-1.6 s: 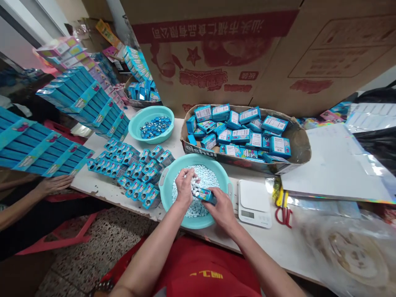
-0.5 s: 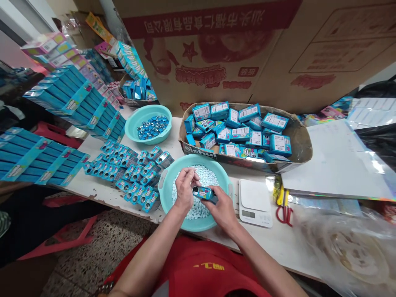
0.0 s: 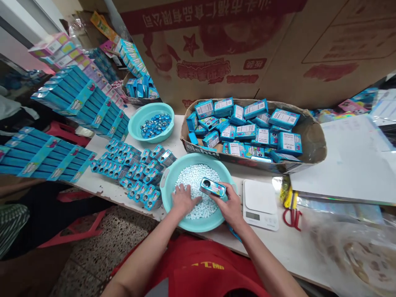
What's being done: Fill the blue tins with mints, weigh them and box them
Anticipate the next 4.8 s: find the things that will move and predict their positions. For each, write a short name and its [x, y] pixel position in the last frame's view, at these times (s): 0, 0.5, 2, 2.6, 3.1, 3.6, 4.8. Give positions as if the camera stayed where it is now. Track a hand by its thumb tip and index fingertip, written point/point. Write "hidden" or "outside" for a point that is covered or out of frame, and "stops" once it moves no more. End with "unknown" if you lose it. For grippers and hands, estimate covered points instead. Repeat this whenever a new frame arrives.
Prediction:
blue mint tin: [213, 189] [210, 185] [210, 192] [209, 188] [211, 192] [258, 198] [264, 193]
left hand: [199, 198]/[189, 187] [206, 205]/[204, 202] [196, 166]/[197, 171] [196, 165]/[196, 174] [203, 168]/[200, 178] [205, 187]/[205, 179] [200, 196]/[198, 196]
right hand: [212, 193]/[216, 185] [209, 189]/[213, 182] [209, 196]/[211, 187] [208, 194]/[210, 185] [207, 196]/[210, 187] [258, 204]/[266, 196] [279, 226]/[279, 223]

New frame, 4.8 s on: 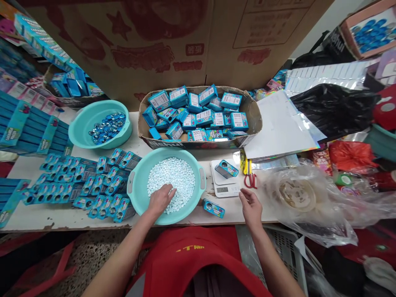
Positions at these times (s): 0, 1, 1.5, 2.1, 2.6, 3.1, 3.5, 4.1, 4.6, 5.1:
blue mint tin: [226, 169] [228, 167] [192, 186] [220, 176] [228, 170] stops
blue mint tin: [197, 135] [197, 135] [197, 135] [197, 135] [198, 135] [206, 153] [186, 183] [186, 180] [173, 192] [176, 189]
left hand: [173, 190]/[172, 190] [169, 180]/[170, 180] [179, 184]/[186, 184] [166, 177]/[168, 174] [201, 137]/[198, 128] [202, 156]/[200, 144] [174, 189]/[171, 181] [173, 201]/[175, 199] [152, 172]/[154, 174] [155, 167]/[158, 171]
right hand: [240, 192]/[241, 190] [227, 170]/[233, 165] [189, 190]/[191, 181] [219, 179]/[224, 172] [233, 176]/[245, 166] [214, 176]/[227, 158] [182, 186]/[188, 180] [182, 183]/[189, 176] [168, 195]/[171, 187] [171, 193]/[174, 184]

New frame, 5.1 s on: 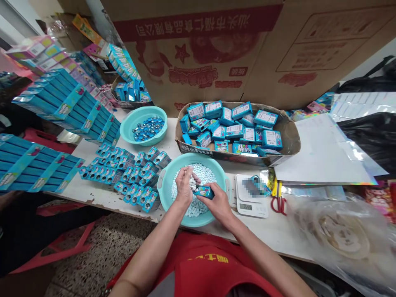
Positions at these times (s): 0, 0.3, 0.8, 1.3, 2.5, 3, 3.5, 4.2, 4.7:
blue mint tin: [204, 191] [203, 190] [202, 190] [212, 187] [207, 187] [207, 189] [208, 190] [229, 208] [290, 225]
left hand: [192, 167]/[192, 171] [192, 167]/[194, 173] [193, 168]/[195, 172] [206, 203]/[194, 194] [192, 164]/[192, 170] [193, 164]/[194, 172] [194, 165]/[196, 174] [197, 186]/[198, 183] [252, 185]/[264, 179]
right hand: [199, 194]/[202, 187] [198, 194]/[201, 187] [197, 193]/[201, 186] [210, 189]/[214, 182] [201, 192]/[204, 184] [201, 191]/[204, 184] [202, 193]/[205, 185] [230, 219]/[232, 203] [292, 230]/[299, 226]

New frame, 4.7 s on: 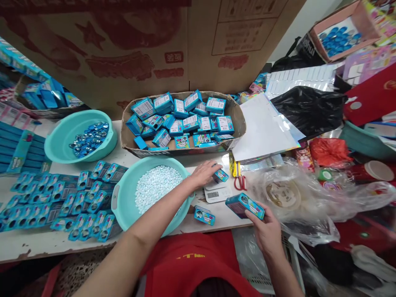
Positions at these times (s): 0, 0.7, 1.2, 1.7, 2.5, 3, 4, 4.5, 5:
blue mint tin: [219, 174] [59, 231] [57, 246] [54, 247] [54, 247] [54, 247] [54, 247] [106, 211] [161, 173]
blue mint tin: [245, 206] [229, 187] [220, 176] [220, 175] [222, 177] [161, 200] [169, 199] [181, 194] [242, 199]
left hand: [213, 176]/[222, 168] [61, 225]/[50, 221] [62, 241]/[50, 246] [38, 240]/[23, 244] [157, 197]/[159, 204] [129, 185]/[134, 190] [135, 197]/[138, 198] unknown

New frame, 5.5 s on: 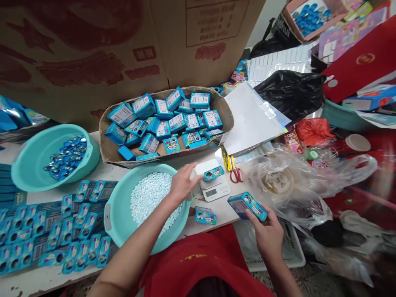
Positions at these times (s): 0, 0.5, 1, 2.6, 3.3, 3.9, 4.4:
blue mint tin: [247, 206] [245, 203] [244, 205] [215, 174] [214, 174] [186, 187] [187, 189]
left hand: [202, 175]/[199, 164] [171, 221]/[172, 216] [160, 210]/[159, 213] [42, 274]/outside [195, 169]/[194, 164] [160, 179]/[169, 179] [164, 208]/[161, 189]
right hand: [248, 209]/[255, 204] [244, 205]/[252, 198] [243, 207]/[251, 201] [231, 200]/[233, 192] [212, 178]/[219, 170] [187, 192]/[183, 183] [179, 203]/[181, 191]

